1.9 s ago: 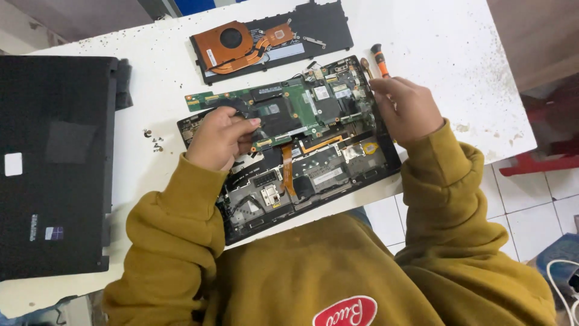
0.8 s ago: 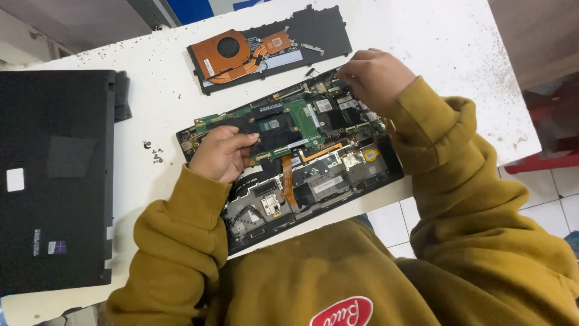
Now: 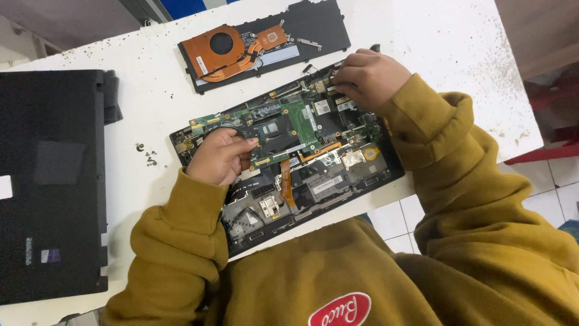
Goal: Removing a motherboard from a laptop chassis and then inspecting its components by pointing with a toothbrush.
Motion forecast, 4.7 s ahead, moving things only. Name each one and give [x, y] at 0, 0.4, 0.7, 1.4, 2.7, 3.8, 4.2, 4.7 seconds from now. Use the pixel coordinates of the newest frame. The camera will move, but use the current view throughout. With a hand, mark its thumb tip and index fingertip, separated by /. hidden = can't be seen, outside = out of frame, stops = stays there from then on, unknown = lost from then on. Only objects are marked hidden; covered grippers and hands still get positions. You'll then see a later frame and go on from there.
green laptop motherboard: [288, 127] [288, 126] [288, 126] [288, 128] [287, 131] [351, 69] [278, 112] [242, 130]
small circuit board with black ribbon cable: hidden hidden hidden hidden hidden [224, 63] [141, 64] [156, 39]
left hand: [256, 140]/[233, 144] [257, 140]/[234, 142] [257, 140]/[233, 142] [258, 142]/[236, 145] [244, 144]/[239, 136] [120, 147]/[110, 120] [244, 174]/[242, 135] [190, 150]/[196, 128]
right hand: [335, 85]/[335, 84] [330, 86]/[332, 86] [331, 83]/[332, 84] [332, 79]/[339, 89] [371, 81]/[361, 75] [431, 120]/[427, 106] [342, 180]/[351, 163] [293, 239]/[285, 205]

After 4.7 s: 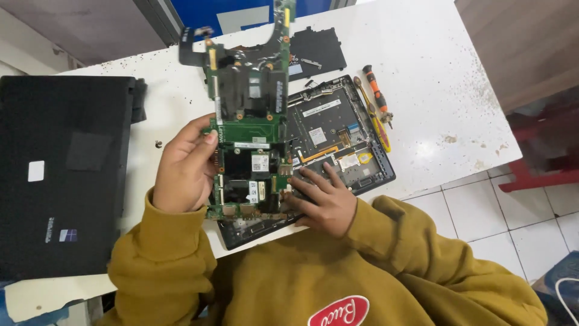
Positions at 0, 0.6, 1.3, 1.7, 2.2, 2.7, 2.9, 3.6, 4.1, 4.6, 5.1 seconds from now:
green laptop motherboard: [251, 127] [300, 163] [301, 154] [280, 164] [264, 176] [278, 170] [273, 173] stops
small circuit board with black ribbon cable: [187, 47] [303, 84] [337, 88] [338, 122] [328, 129] [345, 121] [331, 125] hidden hidden hidden hidden
left hand: [205, 141]/[211, 123] [260, 154]/[278, 140] [233, 183]/[236, 170] [211, 174]/[208, 170] [194, 183]/[193, 175] [218, 172]/[215, 166] [216, 175]/[212, 173] [213, 180]/[210, 170] stops
right hand: [291, 228]/[285, 197] [323, 181]/[315, 169] [323, 182]/[319, 172] [382, 205]/[365, 198] [374, 169]/[367, 157] [404, 146]/[397, 140] [364, 138]/[359, 131] [309, 145]/[315, 145] [305, 147]/[311, 147] [302, 152]/[313, 150] [304, 153]/[311, 149]

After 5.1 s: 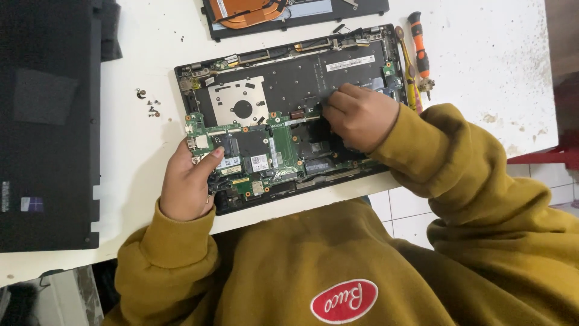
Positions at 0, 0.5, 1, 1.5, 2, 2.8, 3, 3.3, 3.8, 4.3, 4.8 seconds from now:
green laptop motherboard: [283, 148] [284, 149] [285, 149] [291, 151] [294, 152] [292, 160] [290, 160] [286, 161] [250, 142] [198, 115] [152, 109]
small circuit board with black ribbon cable: hidden hidden hidden hidden hidden [371, 81] [347, 96] [370, 83] [373, 78] [378, 70] outside
left hand: [212, 147]/[211, 134] [212, 150]/[209, 134] [215, 154]/[212, 133] [218, 154]/[211, 129] [223, 156]/[219, 134] [217, 163]/[212, 163] [216, 164]/[211, 145] [211, 168]/[209, 153] [183, 172]/[174, 157] [185, 200]/[138, 169] [96, 171]/[95, 131]
right hand: [325, 120]/[332, 115] [332, 109]/[334, 103] [336, 107]/[337, 103] [343, 102]/[327, 88] [344, 96]/[344, 100] [347, 72]/[348, 75] [325, 86]/[316, 73] [383, 91]/[376, 75] [383, 91]/[396, 89] [384, 78]/[385, 74] outside/[309, 3]

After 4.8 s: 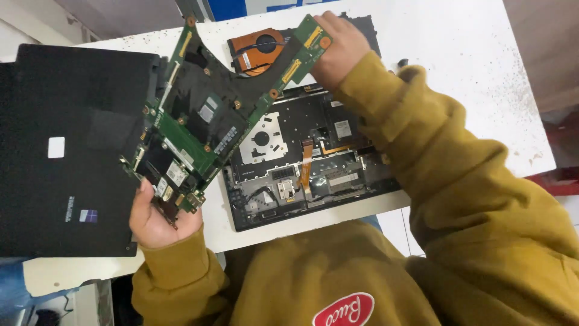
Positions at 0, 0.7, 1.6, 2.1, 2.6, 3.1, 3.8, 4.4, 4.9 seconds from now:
green laptop motherboard: [192, 136] [250, 130] [290, 128] [298, 136] [305, 130] [308, 131] [305, 149] [301, 114] [380, 111]
small circuit board with black ribbon cable: [267, 47] [284, 53] stops
yellow toothbrush: [403, 75] [403, 75] [403, 75] [422, 92] [469, 84] [377, 107] [366, 126] [399, 134] [444, 118]
left hand: [147, 182]/[148, 152] [212, 194]/[183, 172] [230, 178]/[221, 147] [246, 187]/[233, 151] [233, 153]/[239, 159] [238, 159]/[243, 162] [234, 185]/[240, 175] [246, 185]/[249, 170] [319, 191]/[319, 165]
right hand: [312, 40]/[314, 56] [427, 59]/[420, 52] [411, 99]/[418, 87] [406, 116]/[415, 111] [443, 123]/[445, 123] [369, 150]/[366, 129] [359, 158]/[350, 137] [380, 166]/[376, 133] [389, 125]/[392, 118]

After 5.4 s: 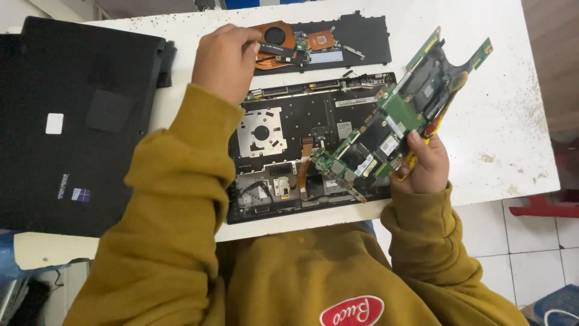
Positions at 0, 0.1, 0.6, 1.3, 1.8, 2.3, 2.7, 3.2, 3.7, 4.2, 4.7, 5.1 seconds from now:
green laptop motherboard: [401, 118] [397, 120] [388, 123] [373, 131] [370, 142] [357, 144] [342, 141] [309, 119] [321, 115] [327, 120] [327, 130] [318, 127]
small circuit board with black ribbon cable: [279, 51] [282, 49] [286, 53] [171, 99] [189, 167] [190, 172] [185, 181] stops
yellow toothbrush: [432, 125] [430, 125] [422, 126] [408, 127] [405, 132] [394, 134] [384, 129] [383, 157] [308, 176] [299, 182] [313, 164] [299, 166]
left hand: [253, 45]/[261, 42] [263, 39]/[269, 28] [276, 52]/[272, 41] [165, 120]/[165, 118] [172, 179]/[174, 175] [188, 188]/[178, 180] [295, 208]/[282, 161] [266, 183]/[266, 166] [270, 165]/[277, 163] [265, 161]/[276, 162] [256, 147]/[271, 152] [251, 146]/[273, 148]
right hand: [412, 134]/[410, 128] [407, 135]/[405, 128] [397, 138]/[397, 128] [386, 141]/[389, 136] [381, 152]/[383, 143] [373, 159]/[373, 150] [359, 150]/[363, 138] [386, 163]/[375, 125] [328, 193]/[311, 179] [321, 196]/[303, 182] [328, 186]/[314, 166] [318, 188]/[303, 167]

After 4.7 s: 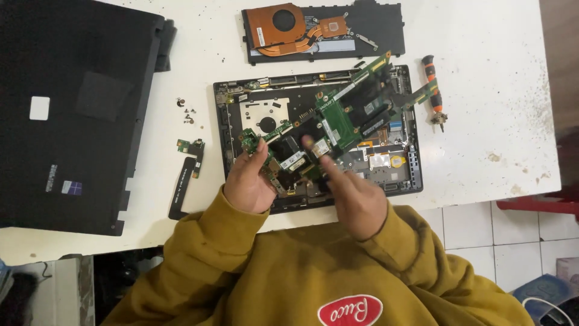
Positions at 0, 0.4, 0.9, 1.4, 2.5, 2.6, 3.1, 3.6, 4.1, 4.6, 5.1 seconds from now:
green laptop motherboard: [339, 125] [332, 122] [337, 128] [339, 131] [326, 116] [325, 115] [315, 108] [318, 113] [317, 107] [324, 113] [326, 115]
yellow toothbrush: [321, 160] [307, 162] [305, 161] [296, 169] [333, 148] [328, 156] [333, 145] [338, 147] [324, 166] [313, 167] [307, 173]
left hand: [263, 141]/[279, 147] [258, 141]/[283, 142] [266, 142]/[280, 160] [266, 156]/[288, 155] [240, 147]/[267, 135] [242, 143]/[268, 126] [238, 137]/[266, 127] [236, 141]/[266, 126] [237, 139]/[268, 119] [243, 142]/[272, 124] [242, 142]/[271, 126]
right hand: [336, 184]/[324, 162] [326, 185]/[311, 163] [323, 186]/[308, 165] [315, 189]/[298, 167] [348, 175]/[336, 152] [341, 182]/[331, 160] [346, 175]/[336, 151] [352, 175]/[341, 152] [340, 186]/[327, 167] [329, 189]/[316, 170] [328, 192]/[311, 175]

